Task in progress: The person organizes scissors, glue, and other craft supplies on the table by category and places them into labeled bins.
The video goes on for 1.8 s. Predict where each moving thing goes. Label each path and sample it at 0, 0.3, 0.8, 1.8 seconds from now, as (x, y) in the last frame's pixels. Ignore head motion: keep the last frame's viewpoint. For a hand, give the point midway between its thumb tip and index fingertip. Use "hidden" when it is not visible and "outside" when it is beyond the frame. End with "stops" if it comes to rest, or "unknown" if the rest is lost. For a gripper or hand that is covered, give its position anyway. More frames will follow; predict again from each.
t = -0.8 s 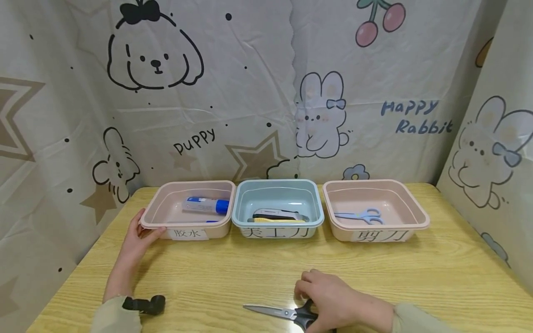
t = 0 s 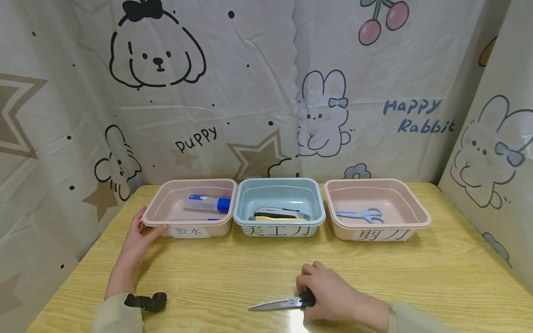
black-handled scissors: (294, 302) (303, 278) (336, 240) (373, 208)
right hand: (304, 299) (314, 276) (340, 239) (375, 209)

